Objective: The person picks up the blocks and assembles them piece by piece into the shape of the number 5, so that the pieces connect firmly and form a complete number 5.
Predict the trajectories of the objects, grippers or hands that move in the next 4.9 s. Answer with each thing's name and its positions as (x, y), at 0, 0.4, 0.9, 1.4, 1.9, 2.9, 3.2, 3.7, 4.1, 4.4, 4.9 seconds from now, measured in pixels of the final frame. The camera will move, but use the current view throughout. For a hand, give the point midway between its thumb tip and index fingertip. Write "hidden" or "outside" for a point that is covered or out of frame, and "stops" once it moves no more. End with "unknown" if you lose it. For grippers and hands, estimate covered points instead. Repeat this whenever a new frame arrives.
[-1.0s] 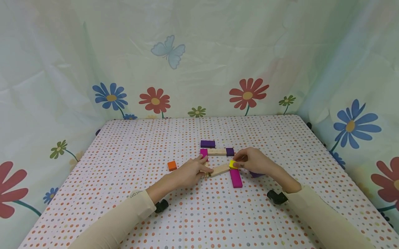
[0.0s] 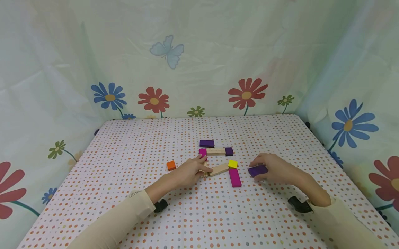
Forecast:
purple rectangular block: (257, 170) (257, 170) (254, 173) (245, 198) (244, 201) (238, 199) (237, 199) (237, 198) stops
right hand: (260, 174) (261, 174) (257, 177) (248, 202) (246, 205) (253, 199) (254, 198) (252, 199) (252, 197) stops

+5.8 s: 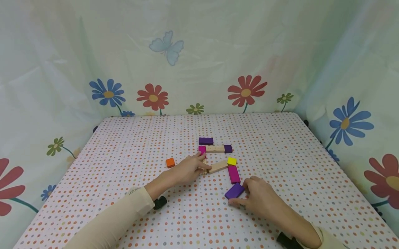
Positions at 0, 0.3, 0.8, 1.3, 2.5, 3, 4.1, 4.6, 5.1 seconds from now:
purple rectangular block: (206, 141) (206, 141) (206, 141) (206, 141) (206, 141) (206, 141) (199, 133) (214, 171) (211, 199)
left hand: (216, 169) (216, 169) (216, 169) (216, 169) (206, 138) (210, 140) (204, 134) (216, 170) (214, 197)
right hand: (244, 198) (246, 186) (245, 164) (238, 169) stops

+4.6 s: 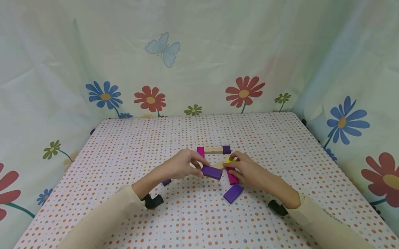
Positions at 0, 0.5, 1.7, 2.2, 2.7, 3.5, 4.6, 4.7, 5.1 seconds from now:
purple rectangular block: (212, 172) (210, 200) (211, 202) (216, 204) stops
left hand: (214, 171) (212, 198) (214, 200) (218, 203) (220, 204) (221, 192) (184, 160) (184, 160) (182, 164)

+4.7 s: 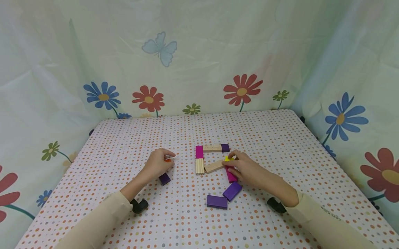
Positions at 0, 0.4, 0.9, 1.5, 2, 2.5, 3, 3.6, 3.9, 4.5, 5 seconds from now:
orange square block: (168, 161) (168, 163) (172, 162) (191, 189) (193, 191) (193, 192) (196, 194) (200, 196) stops
left hand: (183, 160) (181, 164) (186, 162) (205, 192) (208, 191) (202, 190) (206, 195) (210, 197) (211, 198) (210, 188) (191, 181)

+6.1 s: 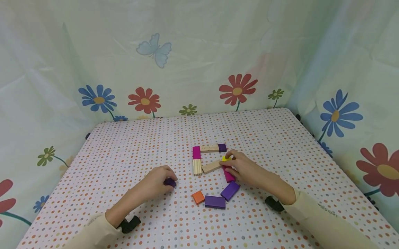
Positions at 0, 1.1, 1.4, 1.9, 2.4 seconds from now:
small purple square block: (170, 183) (184, 189) (187, 189) (191, 189) (191, 190)
left hand: (184, 187) (194, 191) (197, 190) (201, 191) (202, 191)

